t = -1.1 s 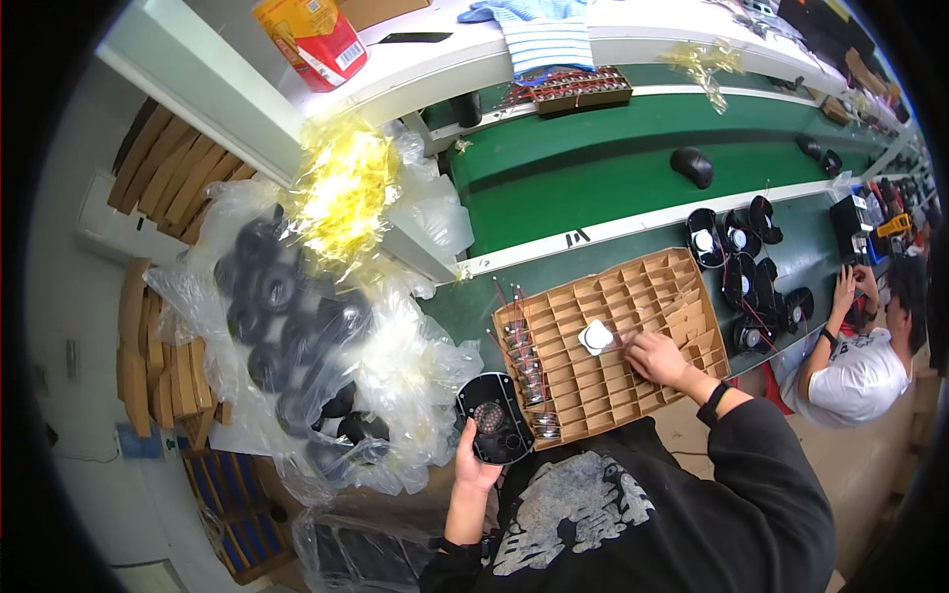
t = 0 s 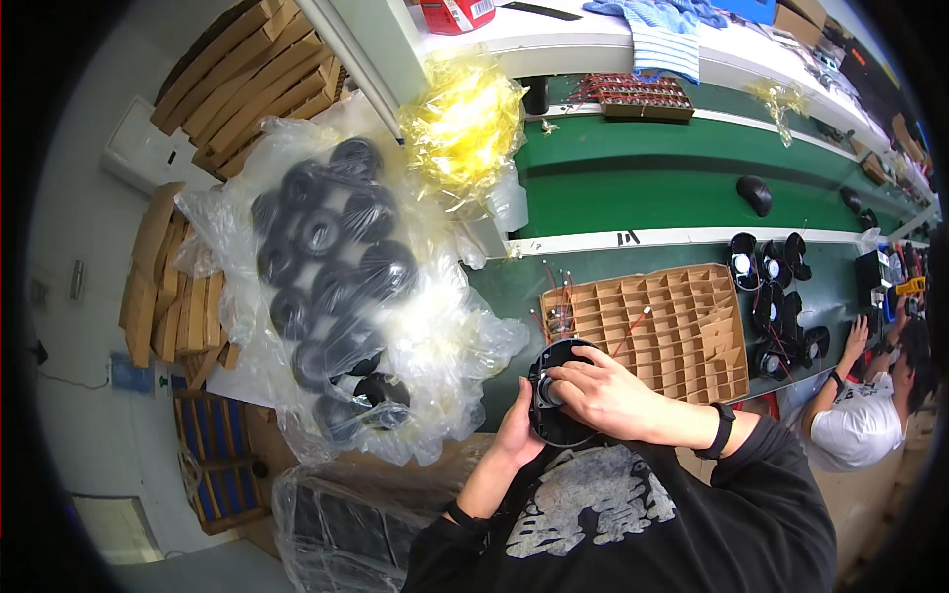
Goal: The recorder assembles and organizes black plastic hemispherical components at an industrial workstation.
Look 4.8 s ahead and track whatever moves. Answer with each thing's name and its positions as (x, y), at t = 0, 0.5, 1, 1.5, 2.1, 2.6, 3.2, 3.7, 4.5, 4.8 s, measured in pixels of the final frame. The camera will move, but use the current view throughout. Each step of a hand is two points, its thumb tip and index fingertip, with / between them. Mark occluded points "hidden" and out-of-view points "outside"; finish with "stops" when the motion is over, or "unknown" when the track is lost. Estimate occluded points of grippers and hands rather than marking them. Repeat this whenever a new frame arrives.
black oval speaker housing: (560, 394) (595, 385) (737, 358) (809, 277) (816, 290) (798, 316) stops
small silver speaker driver with wires: (550, 390) (577, 382) (676, 365) (805, 283) hidden hidden hidden hidden hidden hidden
black hemispherical shell: (384, 391) (384, 391) (384, 391) (383, 390) (381, 389) (385, 389) (378, 379) (402, 384) (390, 406) (385, 405)
black hemispherical housing with grille: hidden hidden hidden hidden (383, 398) (387, 398) (386, 393) (407, 404) (394, 420) (390, 419)
strip of yellow tape: hidden hidden hidden hidden hidden hidden (395, 379) (405, 392) (552, 195) (518, 176)
left hand: (519, 378)/(560, 373) (536, 372)/(574, 373) (599, 352)/(629, 366) (408, 377)/(408, 371) (385, 390)/(369, 385) (383, 386)/(367, 388) (379, 392)/(370, 382) (392, 372)/(386, 372) (383, 402)/(372, 390) (381, 404)/(369, 390)
right hand: (569, 406)/(564, 389) (587, 396)/(586, 373) (700, 346)/(695, 336) (808, 311)/(809, 306) (810, 302)/(813, 301) (757, 285)/(757, 278) (421, 408)/(412, 388) (417, 414)/(418, 408) (553, 184)/(554, 149) (577, 198)/(583, 184)

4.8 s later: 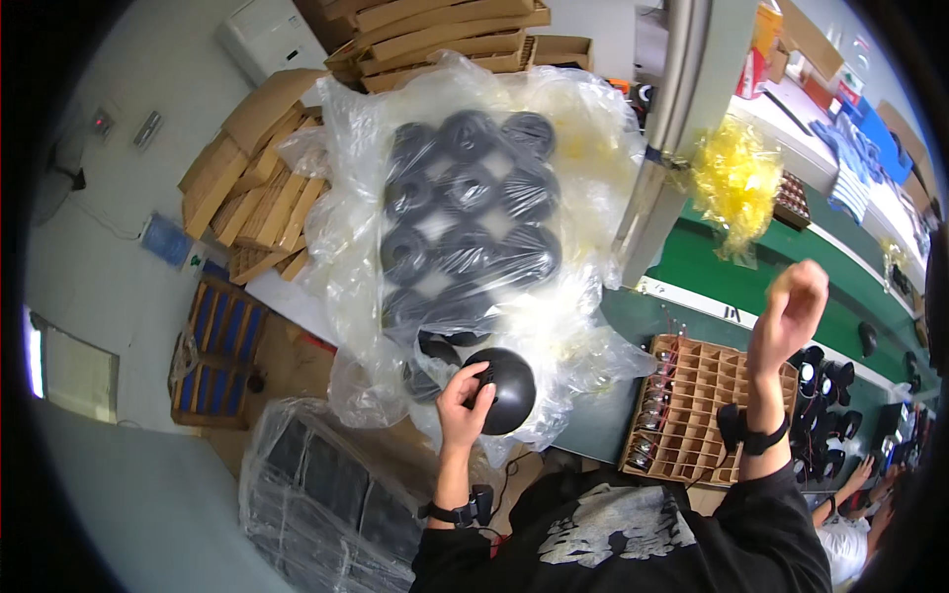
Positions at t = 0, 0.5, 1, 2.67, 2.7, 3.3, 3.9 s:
black hemispherical shell: (503, 388) (505, 392) (500, 390) (487, 356) (500, 347) (751, 280) (773, 273)
black hemispherical housing with grille: (494, 403) (497, 405) (497, 406) (486, 406) (490, 404) (486, 384) (479, 380)
strip of yellow tape: (761, 241) (732, 197) hidden hidden hidden hidden hidden
left hand: (490, 385)/(483, 366) (494, 385)/(488, 367) (493, 388)/(489, 370) (468, 384)/(477, 375) (472, 384)/(480, 375) (454, 362)/(463, 360) (431, 361)/(451, 363)
right hand: (780, 276)/(794, 269) (734, 227)/(731, 198) (634, 318)/(625, 307) (547, 375)/(531, 314) (551, 365)/(543, 311) (762, 270)/(741, 275) (769, 278)/(754, 284)

